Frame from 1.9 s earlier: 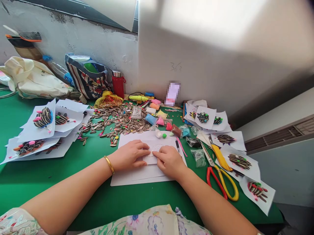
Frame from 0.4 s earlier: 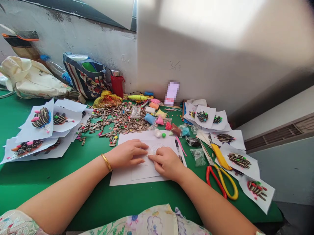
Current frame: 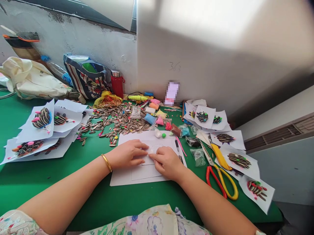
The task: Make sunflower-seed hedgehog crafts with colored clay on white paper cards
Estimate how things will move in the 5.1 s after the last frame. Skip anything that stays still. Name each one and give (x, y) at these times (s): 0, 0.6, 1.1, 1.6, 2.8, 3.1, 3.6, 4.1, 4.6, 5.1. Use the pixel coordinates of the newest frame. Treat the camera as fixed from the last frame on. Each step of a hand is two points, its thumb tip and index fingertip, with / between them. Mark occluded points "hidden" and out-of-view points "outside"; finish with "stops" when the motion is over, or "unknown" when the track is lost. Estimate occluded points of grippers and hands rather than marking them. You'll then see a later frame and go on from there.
small plastic bag of brown clay: (176, 131) (176, 131) (176, 131) (176, 131) (176, 131) (176, 131) (176, 131) (175, 129) (170, 130) (156, 138)
left hand: (144, 162)/(149, 158) (144, 162)/(148, 159) (144, 162)/(148, 159) (146, 164)/(153, 155) (149, 161)/(153, 141) (150, 163)/(153, 142) (149, 162)/(153, 142) (152, 153)/(154, 139) (150, 143)/(152, 134) (150, 137)/(151, 134)
right hand: (155, 161)/(148, 157) (156, 159)/(149, 155) (157, 157)/(150, 153) (162, 152)/(155, 145) (163, 150)/(157, 147) (162, 150)/(157, 148) (173, 140)/(171, 132) (174, 135)/(174, 126) (172, 131)/(166, 127) (161, 145)/(157, 139)

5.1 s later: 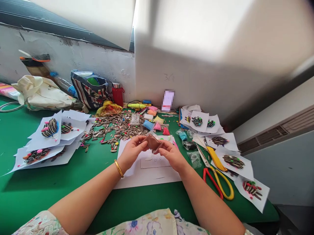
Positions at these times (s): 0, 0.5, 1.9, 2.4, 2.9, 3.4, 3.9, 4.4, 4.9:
small plastic bag of brown clay: (154, 143) (152, 144) (158, 146) (158, 150) (154, 147) (153, 145) (156, 150) (157, 152) (158, 154)
left hand: (149, 142)/(149, 139) (151, 147)/(147, 136) (153, 146)/(154, 141) (150, 148)/(150, 152) (154, 151)/(150, 155) (154, 153)/(151, 158) (153, 153)/(151, 159) (153, 150)/(151, 157) (156, 152)/(153, 159)
right hand: (158, 149)/(155, 144) (156, 153)/(157, 155) (155, 154)/(160, 137) (158, 155)/(156, 144) (153, 157)/(157, 154) (155, 154)/(155, 157) (161, 155)/(163, 160) (152, 166)/(154, 144) (156, 155)/(157, 153)

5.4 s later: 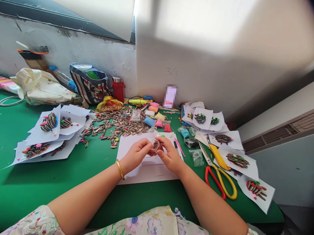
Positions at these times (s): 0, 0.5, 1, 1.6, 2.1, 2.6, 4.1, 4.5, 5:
left hand: (154, 144)/(151, 150) (155, 146)/(152, 152) (154, 149)/(152, 155) (151, 144)/(151, 149) (152, 145)/(151, 150) (150, 143)/(149, 144) (154, 151)/(154, 146) (150, 148)/(151, 150) (154, 150)/(154, 147)
right hand: (158, 151)/(156, 139) (159, 150)/(155, 145) (153, 153)/(150, 145) (154, 155)/(151, 142) (157, 149)/(156, 149) (157, 148)/(155, 145) (158, 150)/(156, 146) (159, 149)/(156, 146) (154, 152)/(152, 147)

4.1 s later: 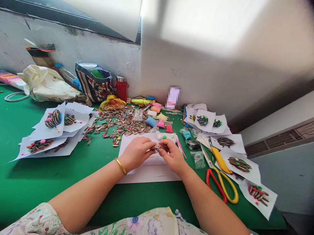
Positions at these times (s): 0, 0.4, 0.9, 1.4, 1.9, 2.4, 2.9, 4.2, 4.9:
small plastic bag of brown clay: (159, 148) (160, 147) (159, 149) (160, 152) (159, 152) (159, 152) (160, 151) (163, 148) (179, 134)
left hand: (156, 151)/(157, 147) (152, 148)/(152, 150) (156, 150)/(156, 147) (154, 150)/(154, 149) (154, 150)/(154, 149) (154, 150)/(154, 151) (156, 149)/(156, 151) (151, 141)/(150, 140) (152, 138)/(154, 135)
right hand: (160, 150)/(159, 146) (161, 149)/(158, 146) (156, 152)/(154, 147) (153, 160)/(152, 150) (154, 155)/(152, 151) (153, 155)/(152, 151) (155, 153)/(153, 146) (156, 151)/(157, 142) (181, 136)/(183, 126)

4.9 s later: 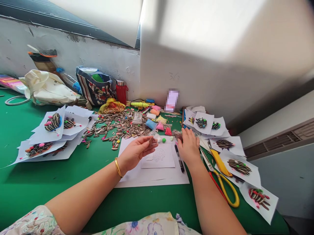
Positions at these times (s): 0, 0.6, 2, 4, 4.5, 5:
small piece of brown clay: (151, 141) (156, 150) hidden hidden hidden (157, 150)
left hand: (151, 141)/(153, 138) (158, 152)/(155, 148) unknown
right hand: (180, 138)/(182, 129) (157, 153)/(155, 148) (130, 197)/(130, 158) (135, 183)/(138, 151) (145, 165)/(144, 147) (157, 153)/(154, 147)

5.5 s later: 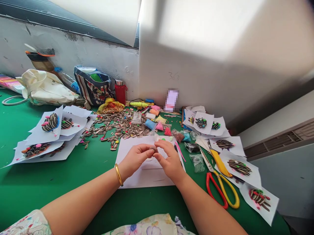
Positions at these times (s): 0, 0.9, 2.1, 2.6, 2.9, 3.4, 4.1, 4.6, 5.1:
right hand: (155, 154)/(154, 145) (155, 154)/(152, 149) (151, 158)/(149, 150) (153, 157)/(150, 158) (153, 155)/(148, 152) (153, 155)/(149, 153) (153, 155)/(150, 157) (153, 157)/(154, 162) (153, 157)/(152, 160)

